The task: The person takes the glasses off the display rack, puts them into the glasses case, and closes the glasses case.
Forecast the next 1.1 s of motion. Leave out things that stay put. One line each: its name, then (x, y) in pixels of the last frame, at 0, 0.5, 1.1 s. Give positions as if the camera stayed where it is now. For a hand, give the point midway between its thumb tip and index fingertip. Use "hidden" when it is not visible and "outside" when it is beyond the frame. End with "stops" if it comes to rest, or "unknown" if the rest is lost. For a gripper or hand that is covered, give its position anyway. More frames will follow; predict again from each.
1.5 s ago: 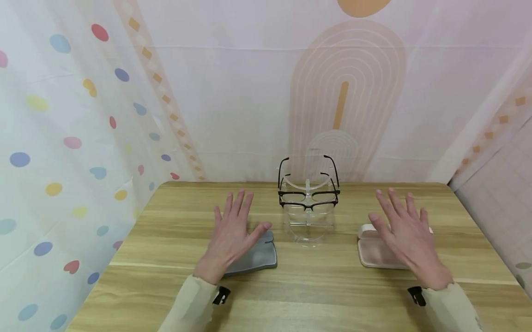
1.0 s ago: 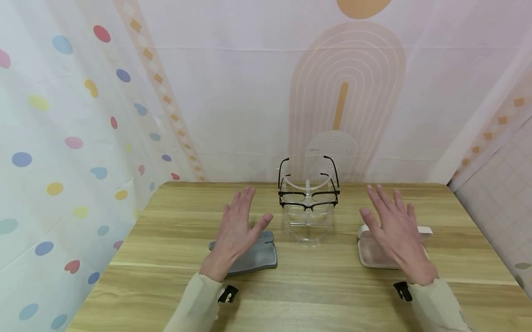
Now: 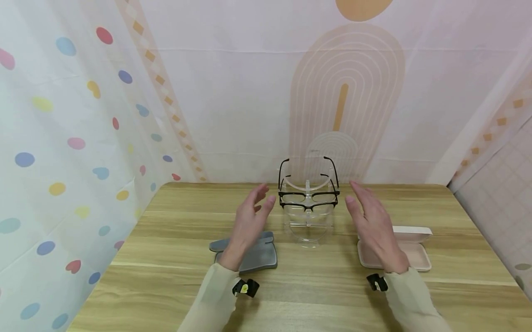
right hand: (336, 188) (335, 182) (328, 180)

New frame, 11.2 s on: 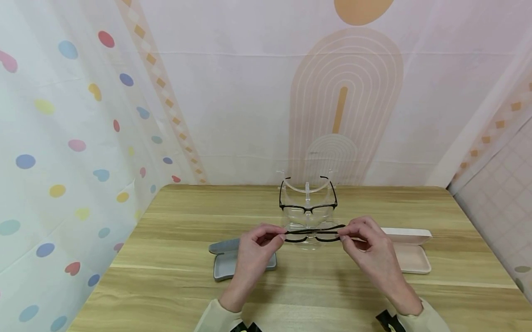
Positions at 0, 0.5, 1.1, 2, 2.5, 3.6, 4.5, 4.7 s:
black-framed glasses: (312, 235) (312, 235) (307, 236) (288, 239) (278, 242) (255, 251) (243, 255) (243, 256)
left hand: (274, 234) (274, 235) (268, 234) (247, 241) (237, 244) (214, 252) (204, 256) (205, 256)
right hand: (328, 235) (328, 234) (321, 233) (304, 238) (294, 238) (270, 244) (258, 246) (257, 247)

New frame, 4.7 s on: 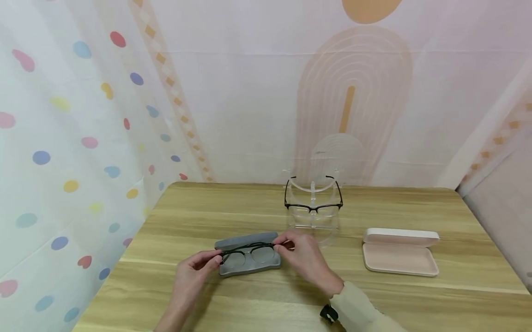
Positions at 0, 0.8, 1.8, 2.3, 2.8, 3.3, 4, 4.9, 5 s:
left hand: (210, 253) (214, 253) (212, 255) (213, 256) (211, 256) (200, 248) (212, 236) (212, 243) (212, 244)
right hand: (262, 245) (263, 247) (261, 249) (263, 248) (264, 249) (268, 240) (256, 232) (257, 239) (257, 240)

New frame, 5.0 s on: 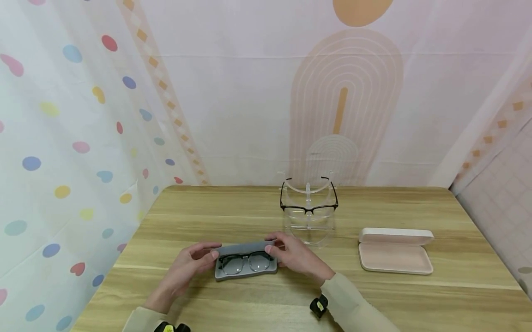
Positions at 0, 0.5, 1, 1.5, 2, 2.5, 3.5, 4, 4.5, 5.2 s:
left hand: (208, 247) (208, 254) (207, 257) (208, 258) (208, 258) (207, 262) (202, 246) (210, 237) (226, 229) (245, 214)
right hand: (253, 242) (253, 247) (253, 249) (254, 250) (253, 252) (252, 255) (260, 244) (279, 242) (302, 236) (327, 215)

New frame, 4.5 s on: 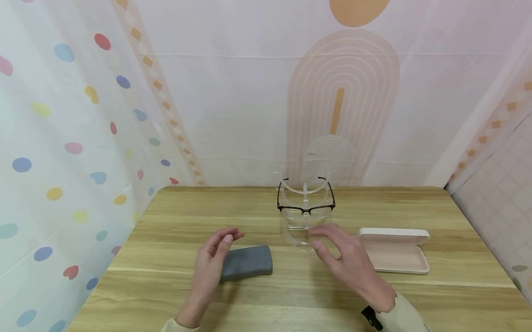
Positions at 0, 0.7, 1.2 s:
left hand: (222, 231) (242, 215) (250, 203)
right hand: (300, 237) (325, 216) (329, 204)

